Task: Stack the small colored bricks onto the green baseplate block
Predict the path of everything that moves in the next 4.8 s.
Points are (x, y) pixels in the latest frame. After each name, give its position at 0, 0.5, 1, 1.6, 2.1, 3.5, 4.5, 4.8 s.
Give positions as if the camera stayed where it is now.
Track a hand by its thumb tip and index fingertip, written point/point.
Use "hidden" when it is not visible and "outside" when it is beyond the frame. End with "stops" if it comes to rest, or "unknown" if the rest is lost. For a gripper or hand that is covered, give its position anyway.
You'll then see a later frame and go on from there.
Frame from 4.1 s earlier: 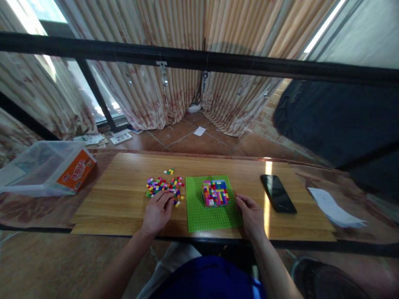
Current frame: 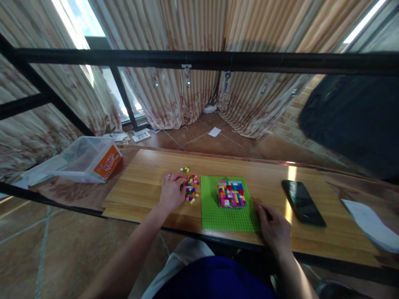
small red brick: hidden hidden (190, 187) (212, 213) (188, 208) (229, 205) (241, 194) (241, 194)
small white brick: hidden hidden hidden (215, 214) (199, 207) hidden hidden hidden
left hand: (185, 185)/(188, 182) (186, 186)/(188, 185) (192, 189)/(191, 190) (215, 217)/(214, 218) (190, 211)/(190, 206) (226, 209)/(232, 209) (236, 207)/(240, 193) (235, 208)/(239, 194)
right hand: (259, 208)/(257, 207) (259, 208)/(257, 206) (257, 206)/(255, 205) (215, 216)/(212, 216) (200, 205)/(196, 209) (229, 210)/(227, 206) (245, 192)/(240, 191) (243, 191)/(240, 190)

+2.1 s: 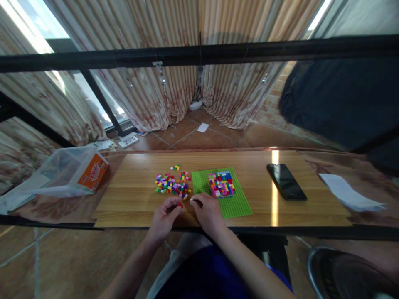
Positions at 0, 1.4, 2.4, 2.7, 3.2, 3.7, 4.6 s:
small red brick: (181, 205) (219, 196) (230, 183) (230, 183) hidden hidden hidden
left hand: (183, 207)/(183, 202) (217, 200)/(222, 198) (226, 196)/(228, 183) (226, 197)/(228, 183) (204, 197)/(207, 185) (168, 192)/(171, 187) (165, 191)/(168, 189)
right hand: (192, 200)/(189, 204) (219, 199)/(218, 196) (233, 181)/(229, 181) (231, 180)/(229, 180) (248, 183)/(244, 183) (250, 191)/(249, 190) (251, 191)/(250, 190)

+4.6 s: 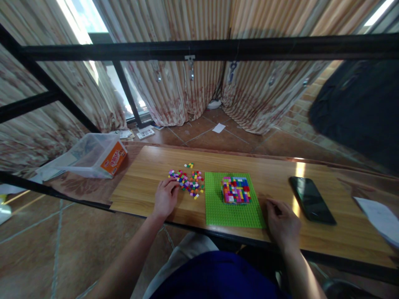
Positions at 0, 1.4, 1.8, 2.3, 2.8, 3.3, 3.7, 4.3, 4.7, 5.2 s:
small lavender brick: hidden hidden (214, 182) (231, 181) (233, 183) (234, 181) hidden hidden hidden hidden
left hand: (177, 187)/(180, 185) (183, 185)/(185, 184) (214, 184)/(216, 184) (230, 185)/(232, 184) (235, 186)/(234, 185) (232, 186)/(234, 185) (233, 188)/(235, 187) (227, 193)/(228, 183) (165, 188)/(167, 181) (170, 187)/(172, 183)

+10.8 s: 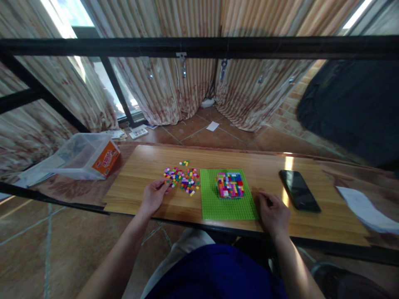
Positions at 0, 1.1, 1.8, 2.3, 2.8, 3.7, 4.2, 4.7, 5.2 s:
small lime green brick: hidden hidden (174, 186) (173, 187) (170, 185) (164, 179) (166, 179) stops
left hand: (172, 183)/(171, 182) (168, 185)/(170, 182) (175, 189)/(175, 183) (175, 191)/(178, 188) (175, 187)/(177, 186) (169, 180)/(167, 182) (169, 181)/(168, 179) (168, 180)/(168, 181) (170, 181)/(171, 182)

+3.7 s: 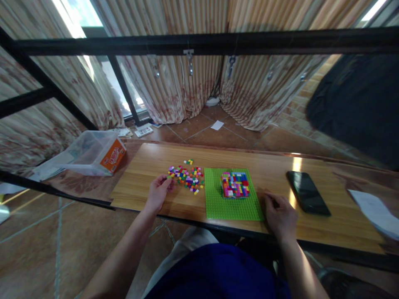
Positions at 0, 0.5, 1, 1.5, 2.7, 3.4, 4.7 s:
small lime green brick: (168, 177) (170, 177) (171, 177) (172, 178) (184, 174) (216, 179) (230, 175)
left hand: (174, 178)/(171, 179) (174, 179)/(173, 176) (173, 178)/(173, 179) (174, 179)/(175, 180) (184, 176)/(186, 177) (215, 182)/(217, 177) (228, 183)/(233, 181)

